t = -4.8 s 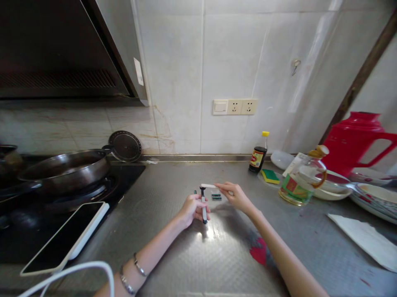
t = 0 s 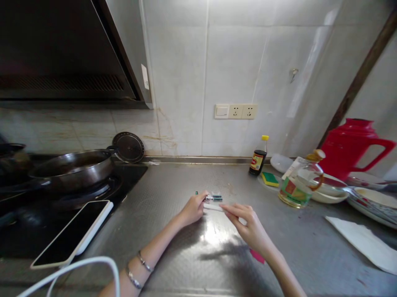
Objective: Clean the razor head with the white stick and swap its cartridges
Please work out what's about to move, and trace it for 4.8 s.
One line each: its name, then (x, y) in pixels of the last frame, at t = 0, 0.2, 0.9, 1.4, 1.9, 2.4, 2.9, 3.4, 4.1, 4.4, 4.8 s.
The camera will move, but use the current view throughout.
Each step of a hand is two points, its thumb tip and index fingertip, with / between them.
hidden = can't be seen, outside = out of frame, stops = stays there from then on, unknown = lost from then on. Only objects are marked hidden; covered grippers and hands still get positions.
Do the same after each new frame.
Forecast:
white toothbrush-like stick: (224, 210) (226, 204) (219, 214) (214, 211) (210, 222) (220, 214) (218, 212) (225, 213) (221, 216) (224, 215) (218, 216)
left hand: (205, 204)/(210, 204) (207, 203)/(210, 203) (214, 206)/(212, 199) (213, 206)/(212, 198) (211, 203)/(211, 198) (215, 205)/(212, 198) (215, 207)/(213, 199) (207, 198)/(209, 198) (203, 200)/(210, 200) stops
right hand: (228, 210)/(221, 203) (230, 209)/(223, 202) (217, 210)/(214, 212) (212, 211)/(211, 214) (210, 215)/(208, 218) (217, 213)/(215, 216) (215, 212)/(214, 217) (223, 218)/(217, 214) (223, 227)/(218, 208) stops

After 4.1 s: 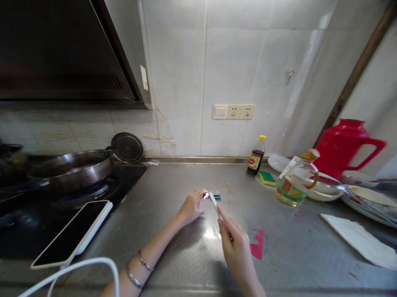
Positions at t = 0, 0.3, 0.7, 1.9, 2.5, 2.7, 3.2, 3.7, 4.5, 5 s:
black and silver razor handle: (205, 196) (206, 197) (205, 197) (203, 196) (203, 204) (202, 203) (204, 205) (205, 206) (204, 206) (199, 202)
white toothbrush-like stick: (220, 214) (222, 214) (217, 214) (221, 215) (216, 191) (220, 187) (218, 190) (219, 191) (221, 191) (222, 187)
left hand: (202, 200)/(209, 199) (203, 200)/(209, 199) (202, 201)/(209, 200) (207, 198)/(206, 194) (207, 201)/(206, 198) (206, 202)/(205, 198) (206, 204)/(206, 200) (209, 207)/(208, 202) (208, 206)/(207, 201) (207, 196)/(207, 198)
right hand: (221, 224)/(217, 206) (222, 224)/(218, 206) (220, 226)/(215, 208) (220, 224)/(215, 208) (216, 191)/(207, 186) (218, 189)/(211, 183) (218, 191)/(211, 187) (218, 191)/(211, 187) (220, 192)/(214, 188) (222, 190)/(216, 184)

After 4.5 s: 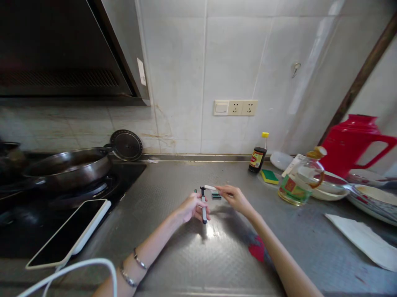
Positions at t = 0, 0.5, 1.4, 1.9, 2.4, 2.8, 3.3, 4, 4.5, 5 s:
black and silver razor handle: (203, 205) (199, 202) (200, 200) (201, 201) (202, 196) (200, 196) stops
white toothbrush-like stick: (221, 191) (222, 187) (215, 195) (216, 196) (219, 199) (216, 198) (216, 198) (215, 195) (215, 202) (225, 193)
left hand: (208, 206)/(206, 200) (207, 196)/(207, 197) (202, 188)/(205, 198) (206, 190)/(208, 199) (207, 192)/(208, 197) (204, 191)/(206, 194) (206, 191)/(206, 194) (204, 189)/(205, 192) (204, 190)/(205, 191) (198, 188)/(205, 193)
right hand: (221, 192)/(215, 187) (222, 189)/(216, 183) (214, 200)/(208, 189) (217, 200)/(213, 188) (220, 204)/(216, 192) (217, 204)/(212, 192) (215, 202)/(211, 189) (215, 198)/(212, 187) (214, 206)/(211, 195) (230, 201)/(223, 188)

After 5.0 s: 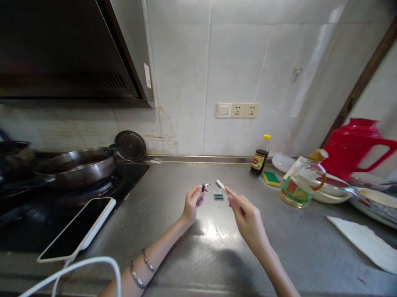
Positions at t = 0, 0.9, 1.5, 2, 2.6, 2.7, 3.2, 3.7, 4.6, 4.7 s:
black and silver razor handle: (201, 195) (199, 199) (199, 199) (200, 200) (202, 201) (202, 202) (203, 200) (195, 194) stops
white toothbrush-like stick: (228, 193) (214, 214) (215, 212) (224, 191) (218, 191) (223, 190) (221, 191) (222, 189) (207, 209) (207, 209)
left hand: (202, 188)/(208, 193) (202, 190)/(200, 206) (202, 190)/(201, 206) (200, 186)/(205, 197) (205, 196)/(206, 198) (205, 196)/(206, 198) (206, 196)/(206, 198) (199, 187)/(199, 189) stops
right hand: (232, 201)/(226, 188) (220, 223)/(211, 207) (222, 219)/(213, 205) (226, 196)/(224, 184) (216, 191)/(210, 188) (218, 190)/(213, 186) (219, 192)/(213, 189) (219, 188)/(216, 191) (207, 199)/(208, 200) (207, 199)/(208, 201)

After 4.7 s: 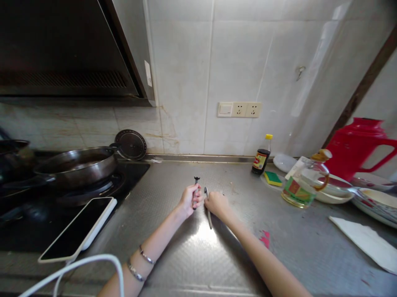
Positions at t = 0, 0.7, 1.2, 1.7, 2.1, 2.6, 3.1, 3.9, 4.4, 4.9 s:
black and silver razor handle: (195, 193) (198, 195) (202, 196) (202, 196) (202, 195) (201, 194) (199, 192) (197, 192) (209, 199) (209, 198)
teal and black razor cartridge: (220, 195) (220, 195) (220, 194) (220, 194) (221, 194) (220, 189) (213, 189) (211, 184) stops
left hand: (200, 184)/(200, 188) (203, 188)/(203, 191) (208, 192)/(207, 196) (209, 193)/(207, 196) (209, 193)/(207, 197) (209, 192)/(207, 195) (209, 190)/(206, 190) (201, 184)/(203, 188) (217, 196)/(214, 197) (217, 196)/(215, 197)
right hand: (209, 199)/(210, 200) (225, 188)/(223, 190) (223, 195)/(220, 195) (222, 194)/(220, 196) (221, 193)/(220, 196) (221, 189)/(220, 192) (215, 190)/(211, 194) (215, 188)/(212, 186) (216, 184)/(212, 181) (216, 185)/(211, 182)

